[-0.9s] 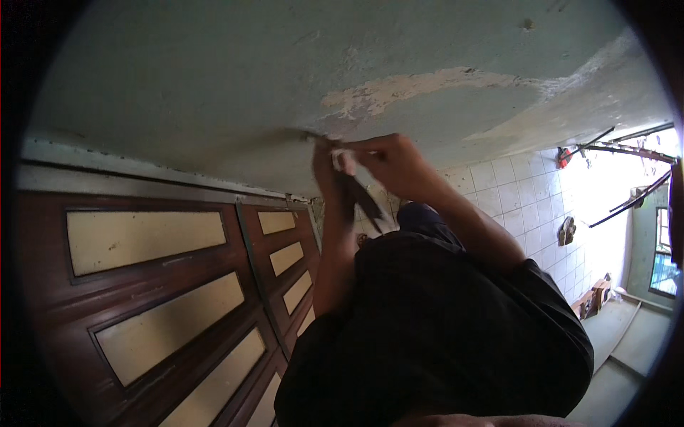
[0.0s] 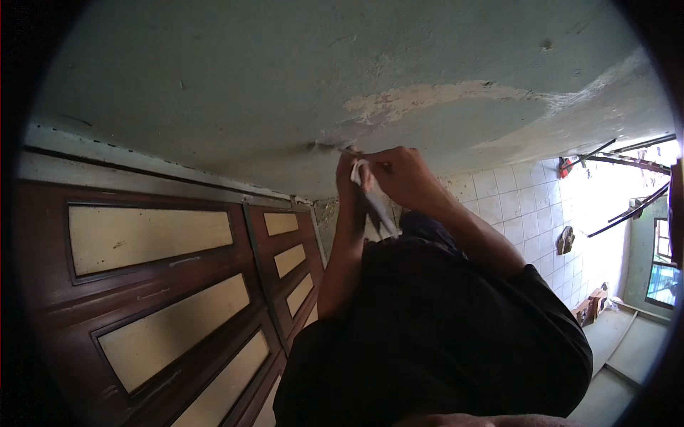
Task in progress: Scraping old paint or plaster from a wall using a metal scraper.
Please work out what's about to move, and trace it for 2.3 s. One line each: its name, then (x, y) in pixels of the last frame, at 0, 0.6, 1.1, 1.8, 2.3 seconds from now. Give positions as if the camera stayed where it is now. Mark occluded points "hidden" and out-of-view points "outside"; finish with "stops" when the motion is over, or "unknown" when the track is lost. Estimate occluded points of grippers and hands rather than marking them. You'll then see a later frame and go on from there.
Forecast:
metal scraper: (353, 153) (356, 155) (367, 154) (354, 153) (350, 157)
folded grey sandpaper sheet: (373, 199) (370, 204) (380, 211) (376, 209) (370, 211)

